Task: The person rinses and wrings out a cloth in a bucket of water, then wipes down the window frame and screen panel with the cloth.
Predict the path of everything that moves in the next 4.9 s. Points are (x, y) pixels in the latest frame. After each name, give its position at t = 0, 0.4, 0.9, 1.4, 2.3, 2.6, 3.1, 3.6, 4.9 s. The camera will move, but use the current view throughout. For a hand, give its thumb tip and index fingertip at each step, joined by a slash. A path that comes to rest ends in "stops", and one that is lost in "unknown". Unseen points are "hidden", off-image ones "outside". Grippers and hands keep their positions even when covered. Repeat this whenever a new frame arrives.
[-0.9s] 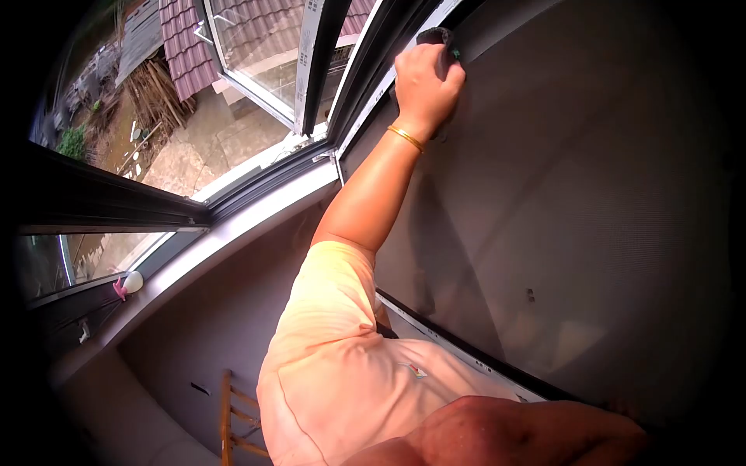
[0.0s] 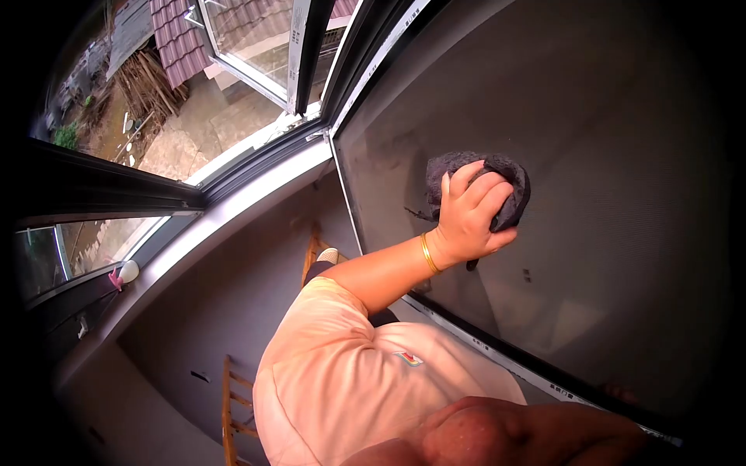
dark gray and green cloth: (480, 190) (390, 157) (531, 286) (498, 51) (454, 327) outside outside (572, 460) (628, 388)
framed mesh screen panel: (536, 204) (533, 210) (591, 235) (616, 216) hidden hidden hidden hidden hidden
left hand: (500, 216)/(502, 184) (403, 148)/(394, 143) (546, 317)/(558, 293) (515, 51)/(500, 26) (469, 296)/(468, 295) outside outside outside (603, 458)/outside
right hand: (626, 405)/(626, 398) (622, 432)/(632, 398) (615, 463)/(641, 421) (613, 458)/(630, 420) (612, 459)/(638, 429) outside/(618, 447) outside/(595, 459) (560, 447)/(579, 429) (632, 389)/(651, 356)

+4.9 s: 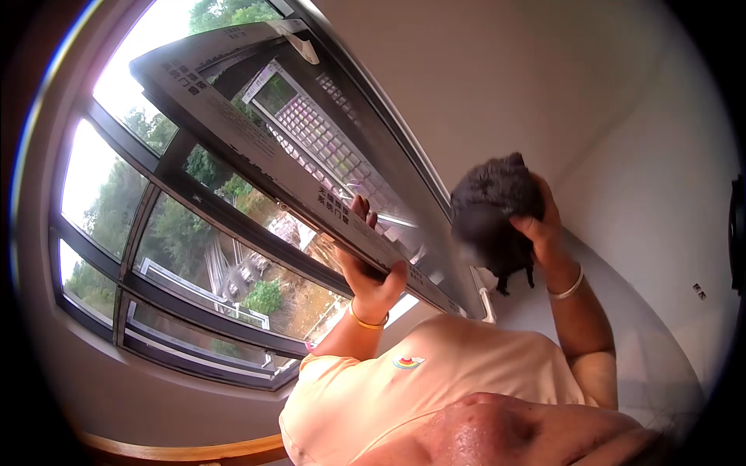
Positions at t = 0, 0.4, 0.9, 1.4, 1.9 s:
dark gray and green cloth: (495, 216) (219, 139) (382, 236) (262, 73) (223, 86)
framed mesh screen panel: (332, 163) (292, 188) (273, 163) (281, 154) (298, 136)
left hand: (403, 261)/(348, 209) (371, 275)/(318, 226) (376, 273)/(332, 233) (384, 265)/(327, 222) (377, 263)/(329, 217)
right hand: (511, 214)/(517, 172) (220, 180)/(201, 91) (383, 263)/(370, 218) (249, 82)/(253, 46) (230, 134)/(216, 67)

